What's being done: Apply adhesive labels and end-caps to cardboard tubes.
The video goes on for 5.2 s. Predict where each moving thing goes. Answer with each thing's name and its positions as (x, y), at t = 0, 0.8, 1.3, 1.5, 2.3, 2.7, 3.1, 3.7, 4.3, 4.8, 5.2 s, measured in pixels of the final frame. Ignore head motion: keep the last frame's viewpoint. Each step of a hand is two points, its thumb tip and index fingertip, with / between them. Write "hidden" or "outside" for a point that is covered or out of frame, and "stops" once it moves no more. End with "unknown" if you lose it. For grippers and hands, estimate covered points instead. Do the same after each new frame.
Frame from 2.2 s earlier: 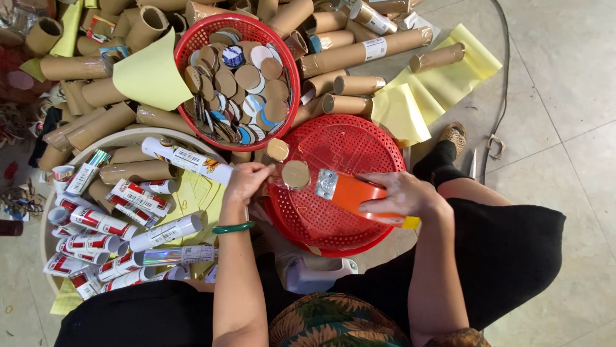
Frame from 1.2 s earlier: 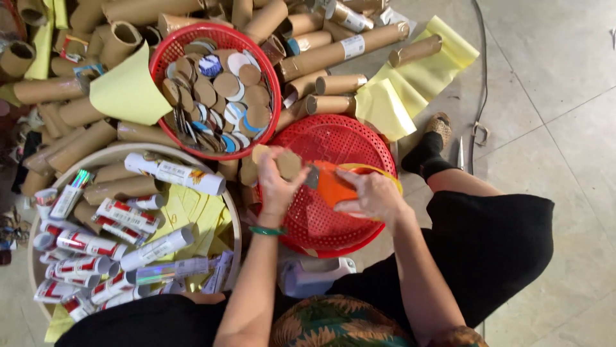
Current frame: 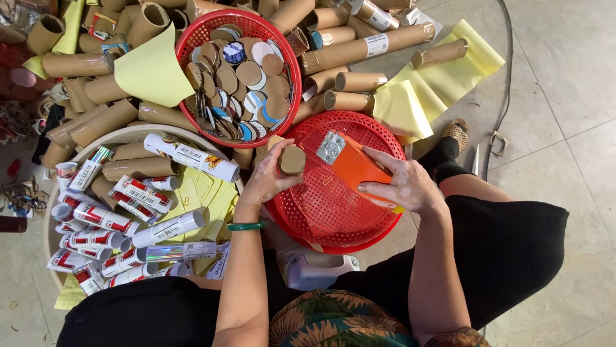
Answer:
orange tape dispenser with yellow roll: (358, 170) (343, 184) (374, 194) (368, 193) (371, 171) (366, 168) (382, 186) stops
capped cardboard tube with barcode label: (292, 161) (292, 163) (292, 164) (292, 164) (303, 167) (305, 173) (311, 173) (309, 177) (310, 190) (317, 190) (320, 185)
left hand: (304, 181)/(292, 141) (296, 151)/(301, 148) (249, 140)/(249, 137) (260, 145)/(261, 147) (314, 159)/(308, 152) (294, 146)/(289, 142) (295, 145)/(288, 130) (294, 152)/(293, 139) (281, 177)/(289, 150) (295, 167)/(302, 140) (304, 160)/(301, 143)
right hand: (362, 191)/(369, 148) (364, 210)/(351, 159) (389, 208)/(375, 175) (374, 206)/(369, 175) (339, 206)/(345, 158) (338, 177)/(344, 168) (313, 202)/(324, 172) (307, 199)/(322, 164) (319, 219)/(313, 188) (320, 220)/(314, 187) (325, 218)/(325, 185)

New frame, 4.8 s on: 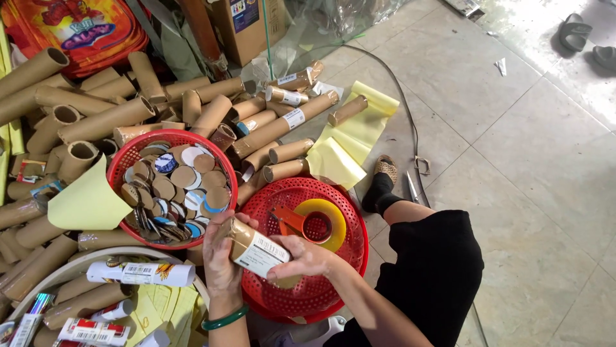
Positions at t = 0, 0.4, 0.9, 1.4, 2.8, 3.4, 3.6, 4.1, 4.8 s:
capped cardboard tube with barcode label: (259, 253) (261, 246) (263, 234) (276, 228) (297, 219) (301, 217) (299, 222) (311, 152) (316, 117)
left hand: (229, 239)/(232, 212) (237, 229)/(231, 215) (210, 229)/(214, 228) (223, 225)/(237, 212) (253, 236)/(254, 221) (247, 232)/(252, 220) (258, 237)/(256, 225) (251, 226)/(249, 219) (159, 269)/(148, 275)
right hand: (271, 279)/(259, 250) (274, 276)/(266, 244) (280, 230)/(281, 216) (314, 204)/(300, 204) (338, 195)/(319, 184) (333, 199)/(314, 183) (324, 198)/(307, 188) (314, 191)/(331, 154) (251, 250)/(244, 225)

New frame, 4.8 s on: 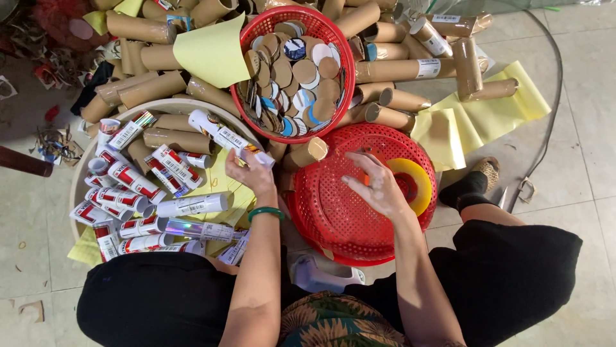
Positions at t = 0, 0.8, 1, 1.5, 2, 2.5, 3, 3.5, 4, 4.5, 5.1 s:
cardboard tube with one taped end: (178, 141) (192, 142) (219, 116) (334, 164) (373, 133) (462, 132) (471, 127) (435, 116) (366, 157) (390, 199) (390, 199)
rolled red and white Vietnam sticker: (178, 166) (178, 166) (210, 140) (440, 136) (455, 157) (455, 157) (439, 168) (444, 126) (378, 120) (343, 158) (323, 180)
white barcode shipping label: (176, 167) (176, 167) (209, 140) (440, 136) (455, 157) (455, 157) (439, 168) (444, 126) (378, 120) (346, 157) (327, 175)
left hand: (245, 150)/(234, 149) (207, 153)/(215, 154) (234, 142)/(237, 146) (289, 160)/(288, 157) (338, 138)/(333, 129) (405, 144)/(408, 145) (395, 150)/(399, 151) (368, 134)/(363, 132) (337, 161)/(319, 147) (331, 143)/(346, 148) (335, 183)/(332, 167)
right hand: (343, 181)/(347, 154) (345, 185)/(346, 161) (345, 182)/(348, 158) (353, 168)/(371, 134) (364, 164)/(383, 147) (433, 146)/(430, 141) (414, 151)/(413, 154) (429, 130)/(427, 130) (372, 139)/(367, 136) (351, 169)/(350, 170) (394, 154)/(397, 155)

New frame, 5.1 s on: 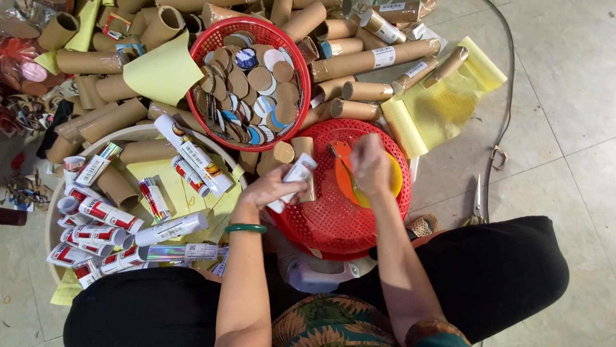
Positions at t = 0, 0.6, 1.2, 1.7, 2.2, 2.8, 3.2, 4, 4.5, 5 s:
rolled red and white Vietnam sticker: (293, 181) (298, 165) (309, 169) (307, 168) (295, 166) (295, 168) (295, 168) (298, 141) (321, 153) (263, 150)
white barcode shipping label: (295, 176) (299, 165) (310, 165) (316, 172) (307, 171) (308, 172) (308, 172) (338, 148) (335, 158) (325, 154)
left hand: (305, 183)/(302, 168) (295, 154)/(300, 151) (314, 167)/(318, 156) (314, 177)/(316, 164) (303, 174)/(306, 161) (304, 175)/(307, 162) (303, 174)/(307, 163) (319, 158)/(308, 144) (326, 164)/(311, 147) (281, 156)/(277, 148)
right hand: (356, 147)/(358, 148) (319, 172)/(319, 159) (315, 176)/(322, 135) (323, 170)/(322, 160) (336, 162)/(332, 162) (335, 167)/(330, 166) (335, 169)/(331, 168) (344, 157)/(342, 155) (332, 163)/(329, 156) (376, 148)/(372, 148)

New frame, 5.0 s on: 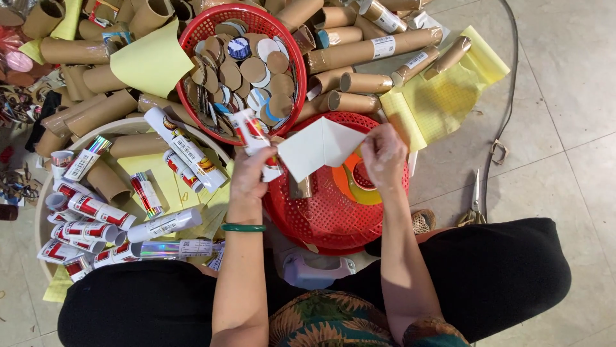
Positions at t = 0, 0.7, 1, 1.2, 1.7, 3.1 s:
cardboard tube with one taped end: (300, 186) (300, 186) (300, 161) (305, 158) (317, 155) (334, 147)
rolled red and white Vietnam sticker: (256, 144) (287, 139) (296, 155) (290, 149) (293, 154) (301, 148)
white barcode shipping label: (321, 147) (314, 133) (349, 137) (343, 147) (333, 154) (338, 150)
left hand: (275, 149)/(271, 141) (304, 146)/(292, 128) (310, 173)/(278, 156) (306, 163)/(283, 150) (308, 165)/(309, 146) (322, 166)/(314, 144)
right hand: (373, 140)/(370, 140) (312, 153)/(316, 134) (348, 138)/(355, 127) (345, 145)/(350, 132) (337, 150)/(342, 135) (321, 150)/(330, 130)

